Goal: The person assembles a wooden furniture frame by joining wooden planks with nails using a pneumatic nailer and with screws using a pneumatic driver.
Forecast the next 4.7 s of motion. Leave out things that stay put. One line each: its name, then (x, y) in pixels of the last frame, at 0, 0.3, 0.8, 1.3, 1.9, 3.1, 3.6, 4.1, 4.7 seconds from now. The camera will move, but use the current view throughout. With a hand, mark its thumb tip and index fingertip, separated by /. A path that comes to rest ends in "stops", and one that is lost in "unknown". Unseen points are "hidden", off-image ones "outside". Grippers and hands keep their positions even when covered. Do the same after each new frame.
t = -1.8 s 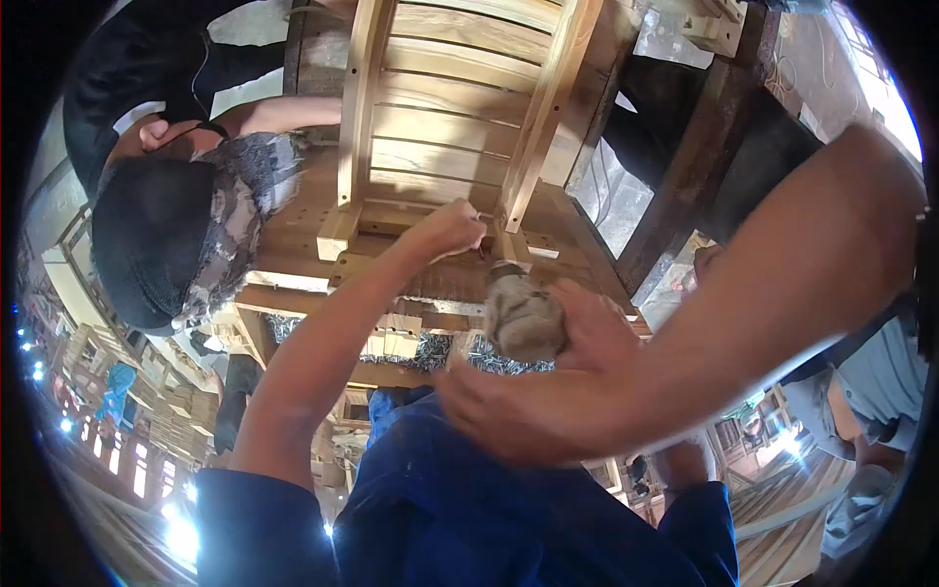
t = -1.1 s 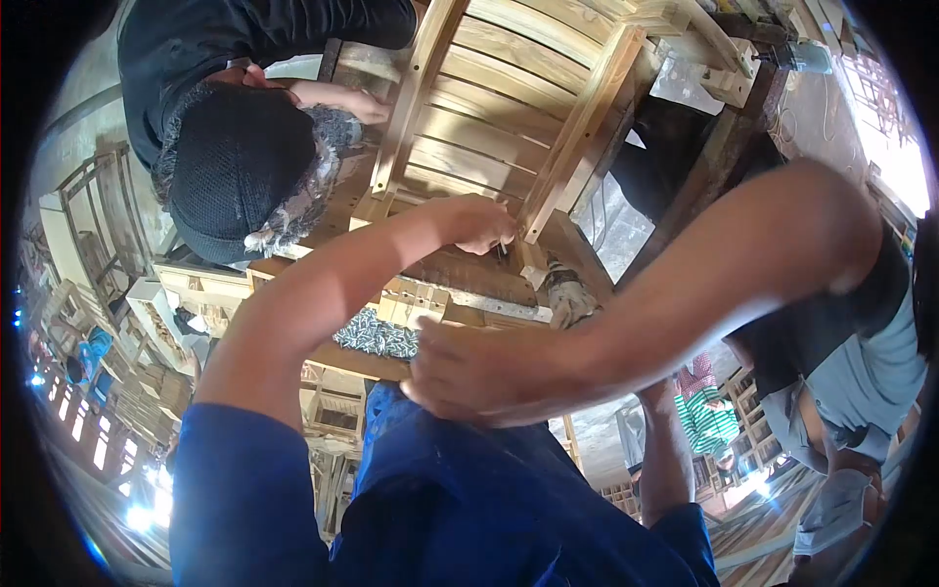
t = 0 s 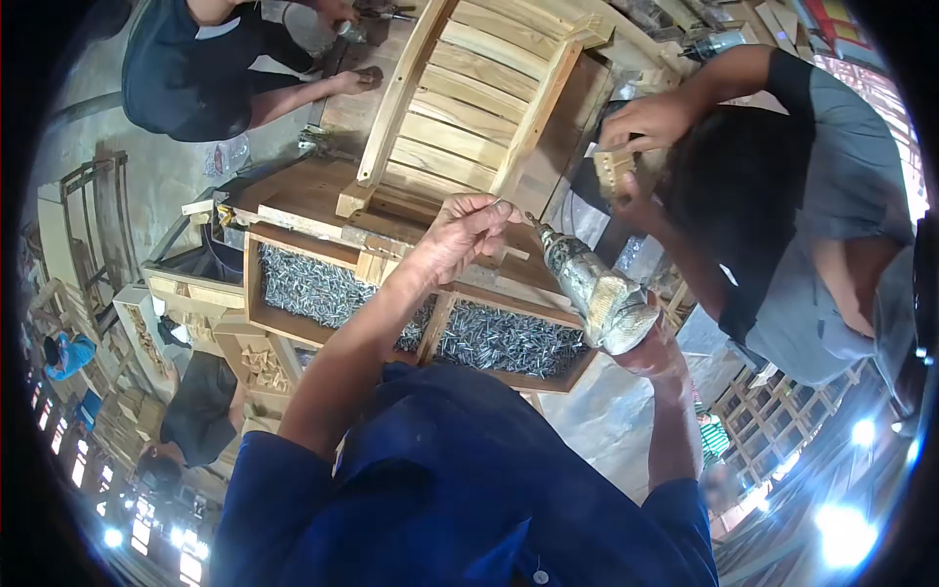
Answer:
cloth-wrapped metal pneumatic driver: (597, 291) (593, 340) (543, 333) (517, 295) (489, 256) (544, 314) (555, 459) (586, 450) (494, 458)
small metal screw: (514, 211) (507, 239) (463, 234) (474, 231) hidden (451, 214) (423, 423) (474, 358) hidden
left hand: (504, 207)/(513, 214) (495, 225)/(507, 251) (481, 238)/(495, 245) (488, 233)/(490, 247) (474, 217)/(469, 216) (454, 220)/(468, 235) (398, 415)/(405, 420) (461, 372)/(469, 364) (349, 317)/(346, 311)
right hand: (599, 326)/(592, 296) (577, 378)/(582, 340) (546, 372)/(547, 328) unknown

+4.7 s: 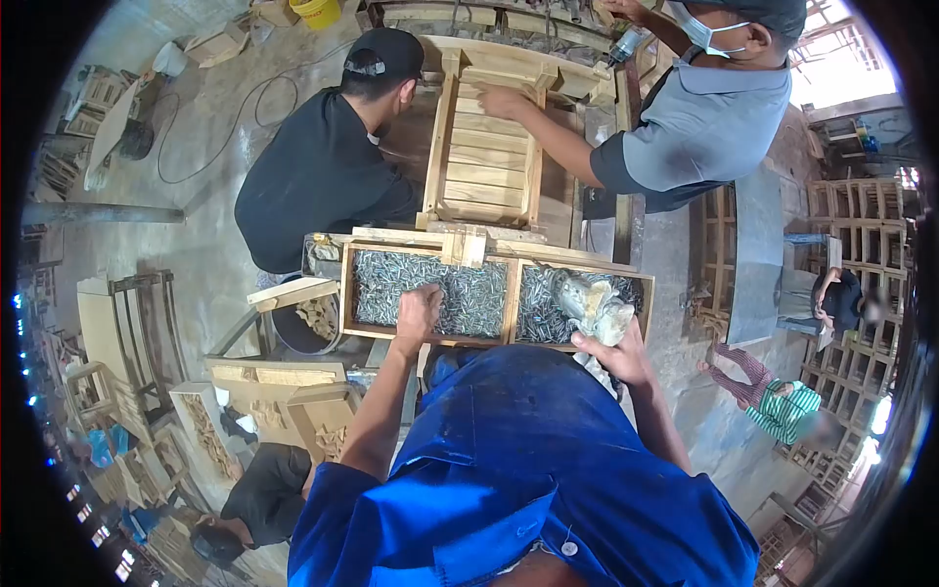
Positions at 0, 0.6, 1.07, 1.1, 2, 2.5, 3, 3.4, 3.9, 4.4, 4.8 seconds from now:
cloth-wrapped metal pneumatic driver: (590, 305) (551, 281) (579, 257) (581, 254) (554, 180) (555, 183) (510, 167) (498, 187) (488, 200) stops
small metal screw: hidden (442, 276) (488, 255) (489, 249) (489, 192) (492, 195) (464, 188) hidden hidden hidden hidden
left hand: (440, 294)/(436, 292) (441, 276)/(444, 270) (483, 260)/(486, 258) (483, 257)/(487, 255) (481, 197)/(484, 189) (485, 200)/(488, 192) (457, 193)/(463, 195) (453, 188)/(454, 190) (457, 187)/(452, 193) (454, 210)/(423, 196) (446, 212)/(425, 203)
right hand: (575, 338)/(581, 314) (546, 318)/(542, 290) (585, 288)/(571, 265) (587, 284)/(573, 262) (565, 190)/(548, 193) (569, 194)/(552, 205) (509, 179)/(540, 154) (498, 192)/(521, 182) (488, 203)/(522, 201) stops

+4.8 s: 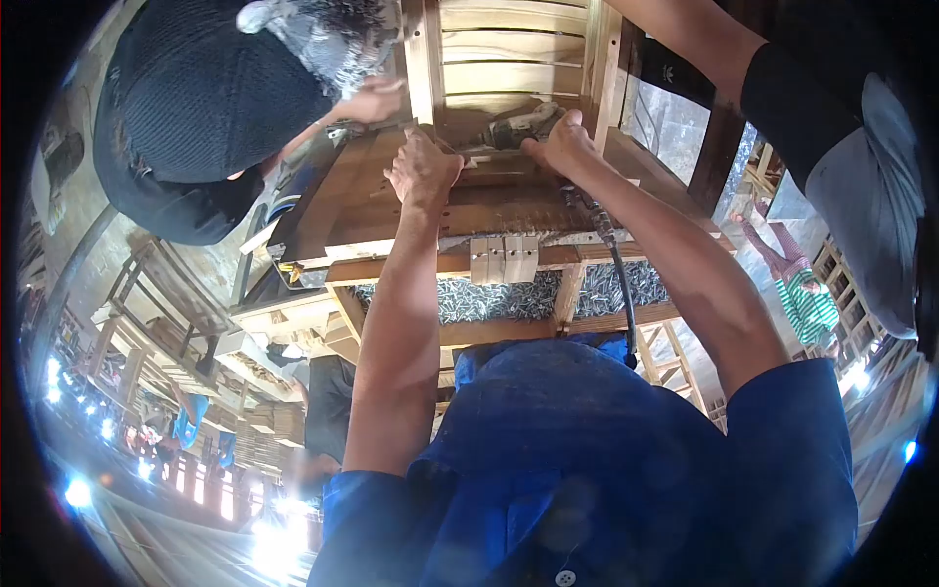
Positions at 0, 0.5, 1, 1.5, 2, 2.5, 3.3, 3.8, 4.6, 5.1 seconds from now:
cloth-wrapped metal pneumatic driver: (519, 128) (525, 138) (525, 143) (523, 142) (523, 140) (700, 212) (674, 416) (693, 377) (554, 86) (529, 121)
small metal screw: hidden hidden hidden hidden hidden hidden (553, 399) (575, 398) (471, 118) (459, 142)
left hand: (457, 160)/(417, 145) (454, 156)/(414, 140) (452, 158)/(418, 143) (457, 157)/(419, 141) (459, 156)/(414, 140) (483, 313)/(475, 306) (540, 409)/(543, 407) (559, 407)/(565, 399) (466, 130)/(466, 119) (385, 197)/(387, 184)
right hand: (523, 146)/(570, 126) (511, 158)/(571, 139) (521, 161)/(574, 143) (516, 161)/(569, 147) (518, 156)/(571, 140) (687, 248)/(742, 208) (668, 433)/(737, 397) (685, 406)/(753, 339) (569, 114)/(595, 77) (533, 160)/(577, 112)

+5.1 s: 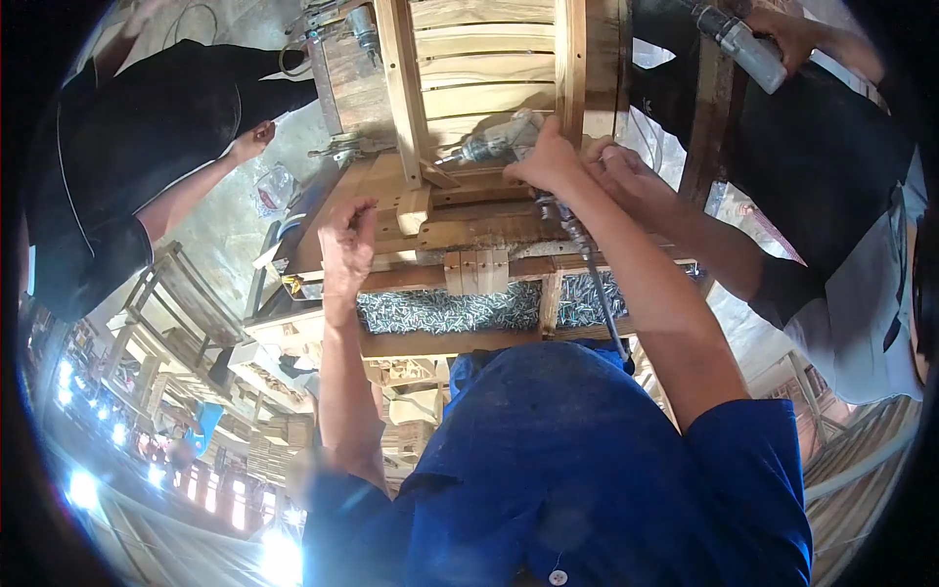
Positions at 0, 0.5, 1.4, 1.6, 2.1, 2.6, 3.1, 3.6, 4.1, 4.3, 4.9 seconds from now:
cloth-wrapped metal pneumatic driver: (502, 139) (501, 148) (499, 156) (497, 151) (499, 156) (498, 157) (499, 160) (501, 156) (501, 159) (496, 147) (632, 367)
left hand: (369, 215)/(372, 204) (344, 239)/(342, 228) (339, 240)/(333, 232) (339, 241)/(336, 232) (339, 243)/(335, 232) (339, 242)/(335, 232) (340, 242)/(335, 234) (340, 242)/(338, 234) (342, 240)/(340, 235) (344, 240)/(341, 234) (397, 331)/(401, 322)
right hand: (506, 176)/(549, 127) (503, 183)/(552, 134) (504, 195)/(553, 149) (497, 197)/(550, 139) (496, 196)/(548, 151) (504, 197)/(553, 149) (497, 196)/(556, 151) (495, 192)/(556, 146) (500, 198)/(551, 152) (499, 192)/(543, 145) (616, 411)/(704, 338)

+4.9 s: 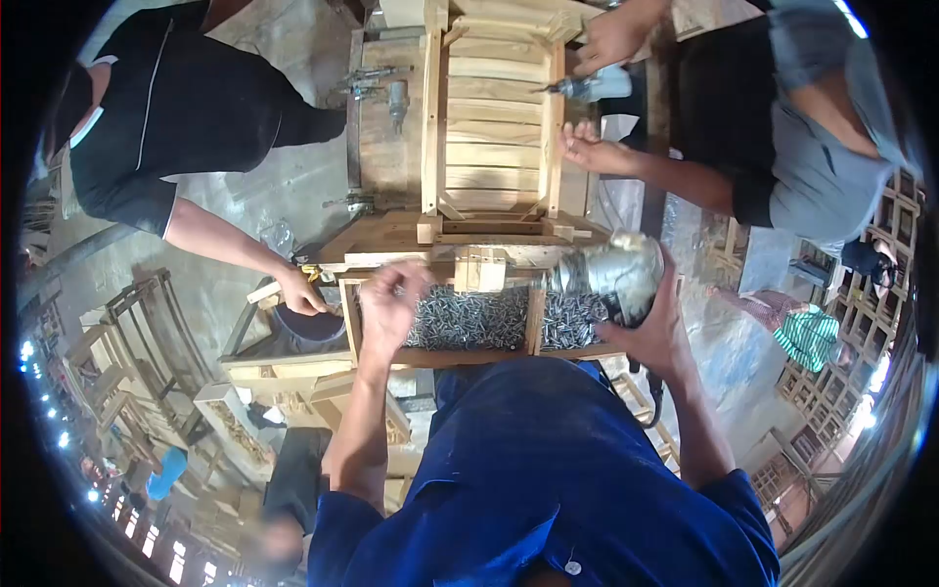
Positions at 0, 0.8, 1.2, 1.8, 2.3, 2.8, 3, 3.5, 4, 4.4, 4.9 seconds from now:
cloth-wrapped metal pneumatic driver: (609, 273) (632, 391) (654, 382) (648, 360) (639, 336) (633, 320) (631, 331) (627, 350) (623, 356) (627, 347) (621, 305)
small metal screw: hidden (534, 417) (574, 419) (592, 405) (584, 375) (567, 377) (561, 377) (546, 379) (552, 386) (556, 374) (538, 347)
left hand: (420, 278)/(424, 271) (519, 424)/(528, 415) (559, 426)/(572, 421) (586, 413)/(594, 398) (579, 387)/(587, 375) (510, 345)/(515, 334) (512, 339)/(521, 336) (534, 371)/(541, 365) (540, 388)/(547, 380) (542, 385)/(551, 373) (528, 360)/(533, 350)
right hand: (606, 320)/(655, 240) (624, 434)/(680, 355) (646, 427)/(694, 348) (632, 398)/(669, 340) (624, 377)/(656, 315) (624, 360)/(653, 301) (621, 368)/(654, 308) (616, 387)/(654, 324) (613, 393)/(652, 332) (615, 383)/(659, 321) (615, 342)/(653, 264)

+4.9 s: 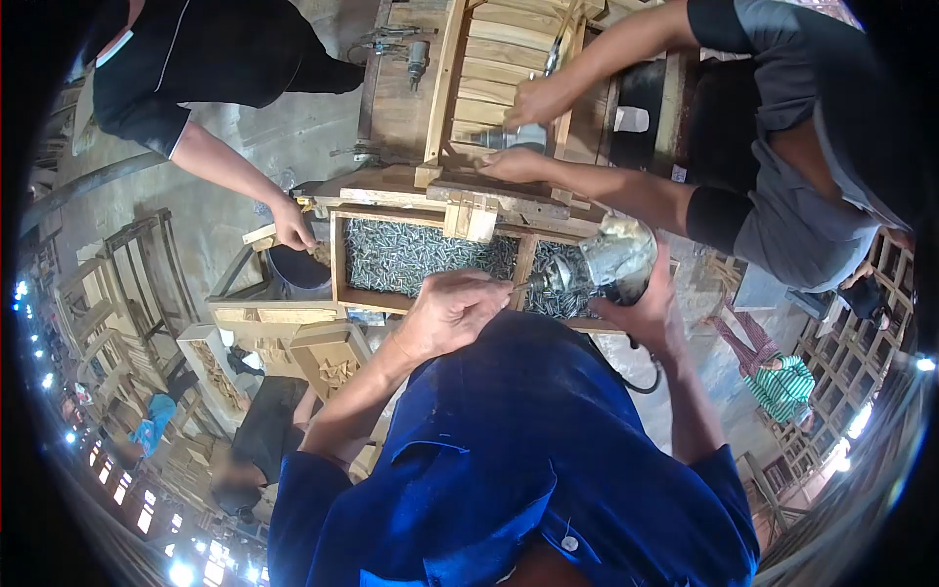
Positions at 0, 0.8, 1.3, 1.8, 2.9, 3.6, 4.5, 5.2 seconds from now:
cloth-wrapped metal pneumatic driver: (607, 258) (491, 113) (553, 277) (569, 270) (540, 88) (536, 110) (539, 129) (537, 128)
small metal screw: (515, 286) hidden hidden (506, 303) (514, 153) hidden hidden hidden
left hand: (503, 299)/(509, 288) (443, 191)/(447, 181) (487, 323)/(491, 309) (496, 320)/(500, 306) (514, 162)/(511, 161) (532, 166)/(525, 162) (550, 87)/(555, 95) (554, 85)/(558, 93)
right hand: (598, 296)/(645, 222) (525, 143)/(529, 84) (565, 309)/(597, 242) (584, 305)/(616, 232) (566, 112)/(563, 56) (555, 120)/(543, 88) (551, 130)/(555, 110) (555, 139)/(556, 119)

